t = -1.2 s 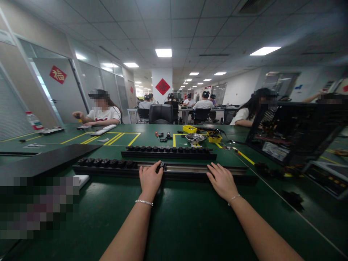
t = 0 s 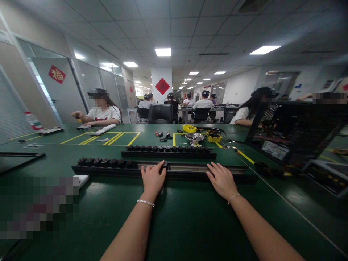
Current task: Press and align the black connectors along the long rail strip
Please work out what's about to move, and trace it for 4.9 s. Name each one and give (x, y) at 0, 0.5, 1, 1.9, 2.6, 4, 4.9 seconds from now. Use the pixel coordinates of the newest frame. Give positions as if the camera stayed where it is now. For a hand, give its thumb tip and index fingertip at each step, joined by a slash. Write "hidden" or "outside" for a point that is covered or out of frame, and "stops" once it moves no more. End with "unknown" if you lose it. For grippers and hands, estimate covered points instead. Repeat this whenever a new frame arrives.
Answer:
black connector: (166, 166) (168, 166) (169, 166) (170, 166) (170, 166) (172, 166) (174, 166)
left hand: (164, 169)/(163, 161) (166, 170)/(166, 161) (167, 170)/(166, 161) (169, 171)/(168, 161) (170, 172)/(166, 163) stops

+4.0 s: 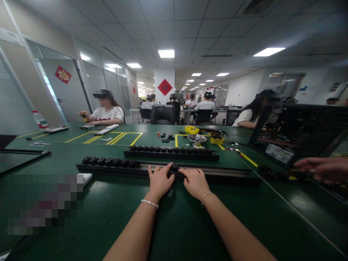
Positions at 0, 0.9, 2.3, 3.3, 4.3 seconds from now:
black connector: (175, 167) (176, 167) (183, 167) (187, 168) (192, 168)
right hand: (186, 178)/(178, 171) (187, 179)/(179, 171) (192, 178)/(185, 171) (190, 176)/(189, 173) (191, 169)/(195, 173)

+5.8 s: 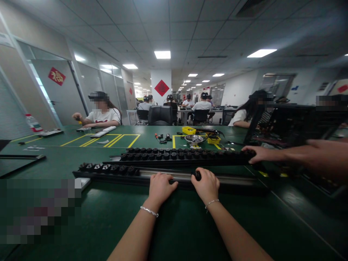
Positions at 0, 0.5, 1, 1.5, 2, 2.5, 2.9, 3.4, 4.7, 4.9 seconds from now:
black connector: (197, 175) (198, 174) (201, 173) (202, 172) (204, 171) (206, 171) (206, 170) (208, 169) (211, 169) (212, 170)
right hand: (195, 176)/(195, 172) (196, 175)/(197, 173) (198, 174)/(200, 170) (199, 173)/(201, 169) (201, 172)/(203, 168) (204, 172)/(204, 167) (204, 171)/(205, 167) (205, 171)/(206, 166) (209, 171)/(209, 166) (209, 171)/(210, 166)

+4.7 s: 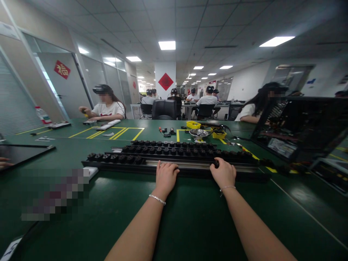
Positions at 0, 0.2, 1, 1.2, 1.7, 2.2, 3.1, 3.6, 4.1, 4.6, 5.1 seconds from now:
black connector: (216, 163) (217, 163) (218, 163) (218, 163) (221, 164) (223, 163) (226, 163) (229, 164) (231, 164) (236, 165) (237, 165)
right hand: (214, 165)/(214, 160) (214, 165)/(215, 160) (215, 164)/(216, 160) (216, 165)/(216, 160) (218, 165)/(219, 161) (219, 165)/(221, 160) (223, 165)/(225, 159) (226, 165)/(227, 160) (229, 166)/(229, 161) (233, 166)/(234, 161) (234, 166)/(236, 161)

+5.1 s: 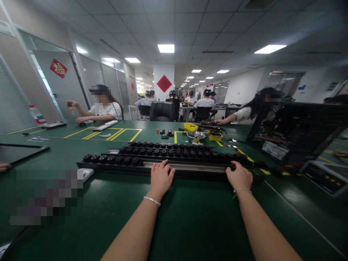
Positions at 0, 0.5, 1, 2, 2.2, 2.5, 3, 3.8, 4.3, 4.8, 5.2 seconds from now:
black connector: (233, 167) (235, 167) (237, 168) (248, 168) (250, 169) (251, 169) (255, 169) (259, 169) (262, 170) (267, 170) (287, 179)
right hand: (229, 168)/(231, 163) (231, 168)/(233, 163) (234, 168)/(236, 163) (242, 169)/(245, 166) (243, 169)/(247, 166) (244, 168)/(247, 166) (248, 169)/(253, 167) unknown

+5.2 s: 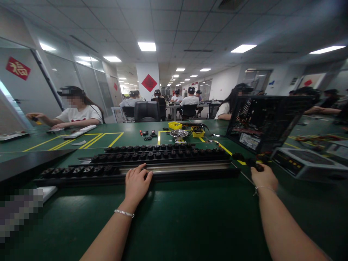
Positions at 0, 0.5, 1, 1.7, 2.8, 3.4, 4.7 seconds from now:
black connector: (259, 167) (259, 171) (259, 175) stops
black connector: (109, 170) (109, 170) (109, 170) (107, 170) (116, 169) (118, 169) (122, 169)
left hand: (151, 173)/(150, 176) (147, 171)/(147, 168) (111, 169)/(102, 163) (110, 172)/(111, 163) (123, 176)/(124, 168) (123, 176)/(125, 169) (125, 175)/(119, 165)
right hand: (251, 167)/(257, 166) (253, 171)/(260, 170) (236, 161)/(238, 155) (214, 165)/(212, 161) (205, 172)/(205, 165) (205, 172)/(205, 168) (205, 172)/(206, 170)

